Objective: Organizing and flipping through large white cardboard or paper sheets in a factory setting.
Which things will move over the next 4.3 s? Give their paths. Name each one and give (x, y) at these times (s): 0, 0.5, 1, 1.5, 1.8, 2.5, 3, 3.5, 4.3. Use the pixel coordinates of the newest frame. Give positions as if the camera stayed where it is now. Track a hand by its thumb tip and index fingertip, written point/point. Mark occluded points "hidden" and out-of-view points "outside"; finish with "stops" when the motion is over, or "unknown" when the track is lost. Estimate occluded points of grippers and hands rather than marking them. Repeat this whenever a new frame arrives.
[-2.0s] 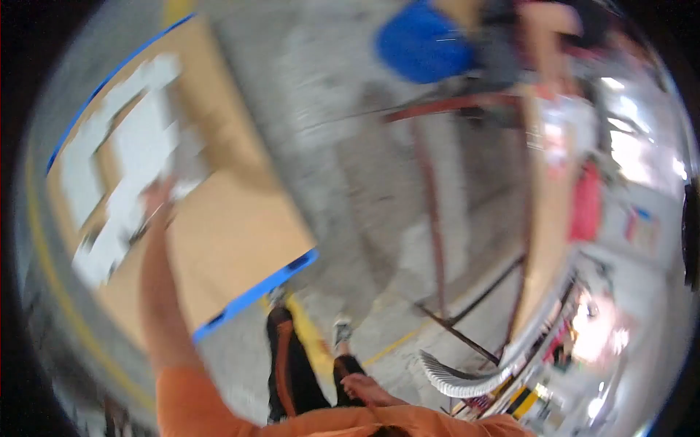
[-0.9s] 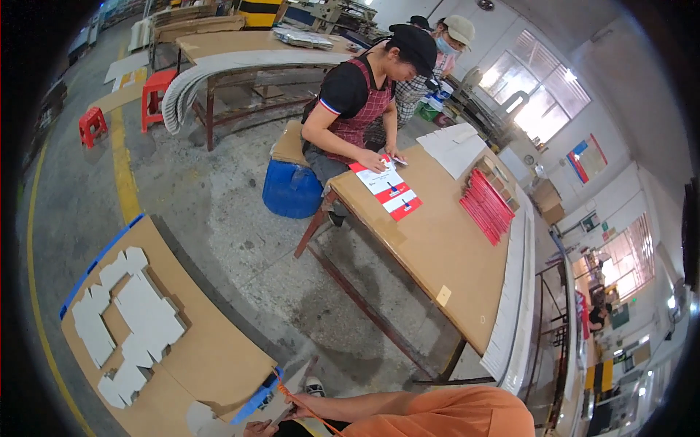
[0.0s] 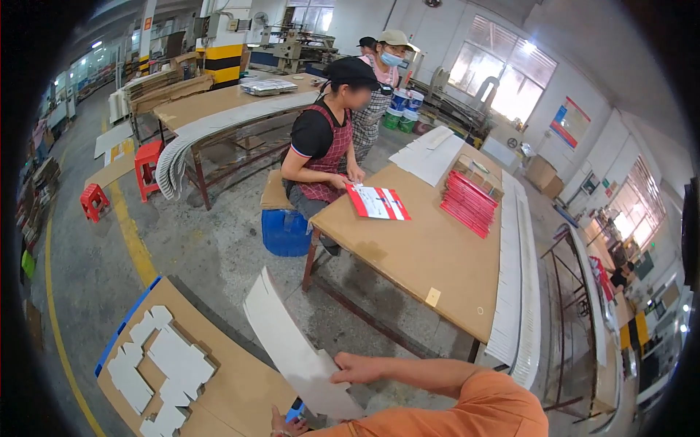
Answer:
stack of white die-cut cardboard sheets: (306, 366) (291, 364) (307, 355) (358, 311) (372, 324) (378, 268) (417, 248) (427, 253) (429, 256)
left hand: (266, 407)/(277, 416) (246, 372)/(279, 378) (226, 332)/(243, 328) (267, 315)/(274, 320) (294, 293)/(302, 301) (306, 258)/(313, 265) (344, 261)/(347, 265) (360, 269)/(357, 275) (370, 273)/(368, 277)
right hand: (329, 380)/(339, 380) (362, 398)/(364, 394) (412, 334)/(397, 320) (437, 336)/(430, 328) (442, 325)/(438, 314) (437, 274)/(437, 266) (468, 248)/(464, 245) (492, 228)/(495, 221) (498, 225)/(494, 221)

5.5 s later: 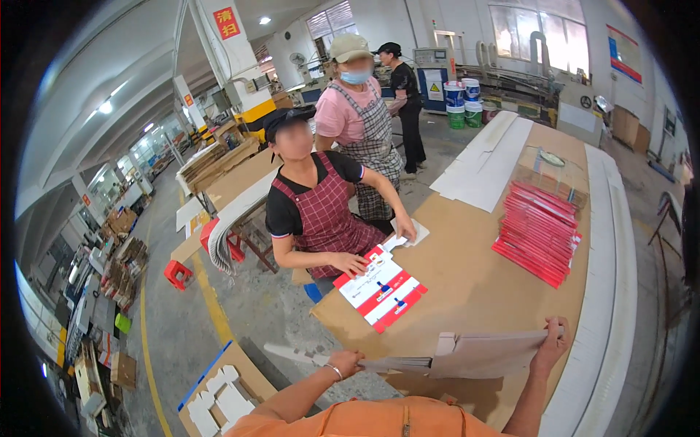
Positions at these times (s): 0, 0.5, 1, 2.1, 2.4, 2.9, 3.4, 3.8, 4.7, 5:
left hand: (362, 370)/(362, 357) (378, 376)/(381, 366) (377, 377)/(382, 368) (375, 379)/(381, 369) (375, 379)/(382, 369) (377, 377)/(384, 367) stops

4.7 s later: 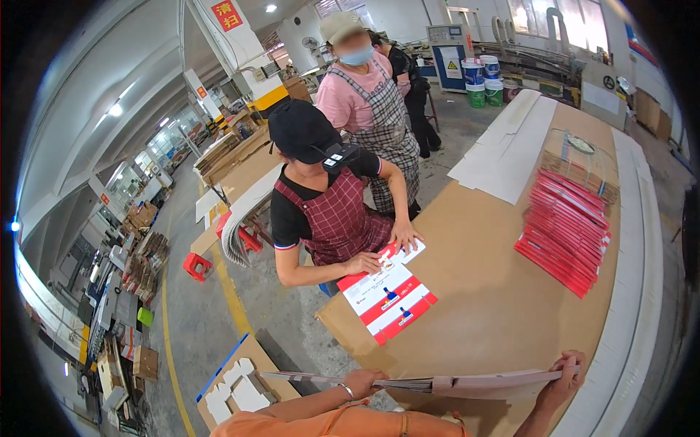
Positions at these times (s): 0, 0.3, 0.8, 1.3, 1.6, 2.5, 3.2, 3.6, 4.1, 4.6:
stack of white die-cut cardboard sheets: (435, 386) (436, 386) (437, 385) (437, 385) (436, 387) (436, 386) (448, 393) (448, 390) (455, 388) (456, 386)
left hand: (384, 388)/(387, 380) (382, 388)/(386, 379) (384, 387)/(386, 379) (385, 387)/(387, 380) (386, 387)/(386, 381) (383, 388)/(386, 380) (397, 393)/(402, 384) (395, 391)/(399, 380) stops
right hand: (572, 357)/(565, 359) (572, 357)/(564, 359) (573, 355)/(565, 355) (574, 354)/(566, 355) (574, 356)/(566, 356) (575, 357)/(567, 360) (596, 361)/(586, 364) (599, 354)/(587, 355) (598, 351)/(586, 353) (602, 348)/(587, 349)

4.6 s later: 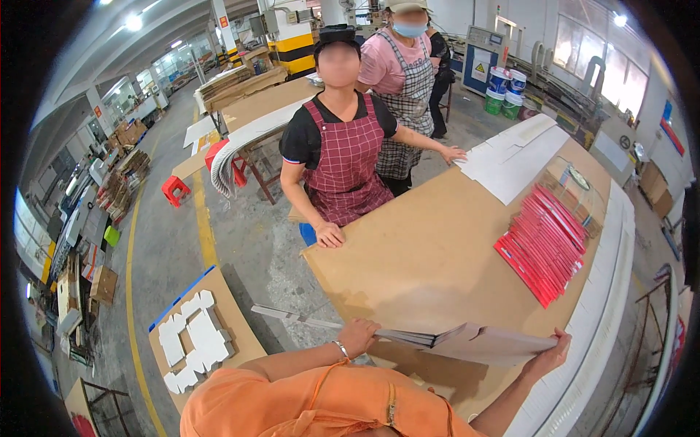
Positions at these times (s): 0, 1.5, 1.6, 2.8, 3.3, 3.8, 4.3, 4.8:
left hand: (375, 340)/(379, 328) (384, 334)/(384, 327) (389, 334)/(388, 327) (379, 337)/(380, 329) (376, 335)/(380, 328) (386, 339)/(386, 332) stops
right hand: (570, 335)/(555, 334) (564, 335)/(558, 327) (568, 338)/(562, 329) (568, 331)/(557, 330) (571, 331)/(558, 331) (578, 334)/(563, 333) (562, 350)/(556, 334) (563, 352)/(558, 338)

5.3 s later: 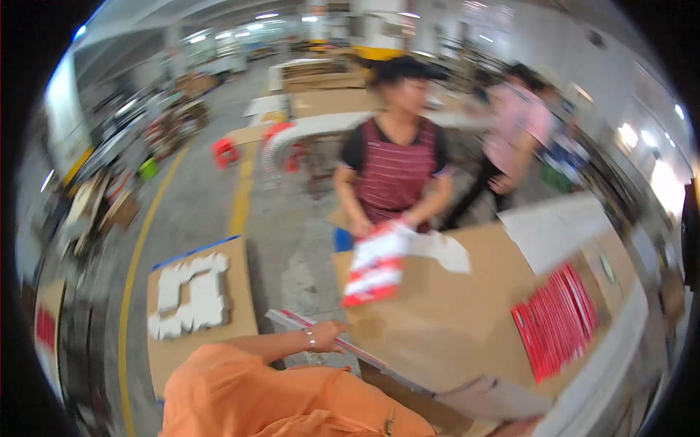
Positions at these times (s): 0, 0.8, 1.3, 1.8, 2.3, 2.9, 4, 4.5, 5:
stack of white die-cut cardboard sheets: (427, 391) (438, 380) (439, 391) (439, 387) (438, 387) (417, 384) (381, 420) outside outside
left hand: (341, 350)/(348, 325) (378, 352)/(399, 320) (390, 362)/(403, 349) (389, 358)/(388, 352) (384, 361)/(390, 352) (363, 357)/(359, 341) (326, 366)/(318, 344) (329, 414)/(321, 390) outside
right hand: (544, 414)/(545, 399) (545, 407)/(547, 404) (540, 422)/(541, 415) (539, 433)/(536, 419) (515, 422)/(511, 417) (521, 402)/(509, 419) outside outside outside

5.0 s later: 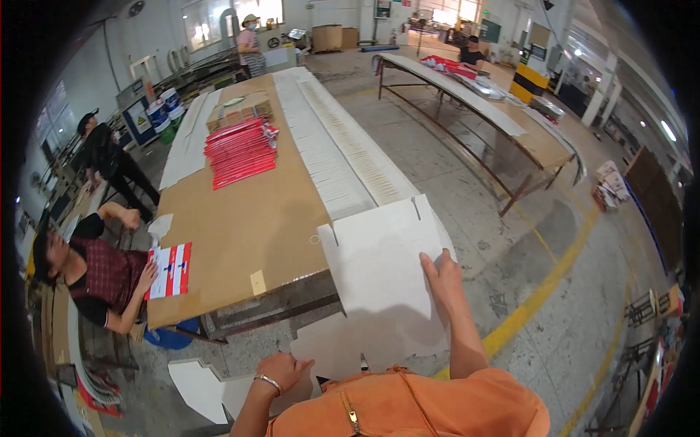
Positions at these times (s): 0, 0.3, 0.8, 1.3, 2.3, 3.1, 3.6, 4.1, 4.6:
stack of white die-cut cardboard sheets: (361, 333) (379, 357) (430, 404) (513, 381) (553, 276) (555, 213) (541, 179) (526, 156) (499, 151)
left hand: (311, 362)/(290, 372) (332, 377)/(309, 385) (390, 418)/(364, 421) (488, 387)/(461, 389) (553, 263)/(540, 261) (551, 202)/(541, 201) (539, 166)/(530, 167) (523, 145)/(516, 146) unknown
right hand: (424, 258)/(443, 256) (456, 278)/(468, 274) (514, 343)/(526, 340) (569, 350)/(572, 350) (591, 282)/(592, 289) (575, 203)/(577, 211) (561, 176)/(565, 184) (542, 154)/(544, 158) (522, 136)/(525, 144)

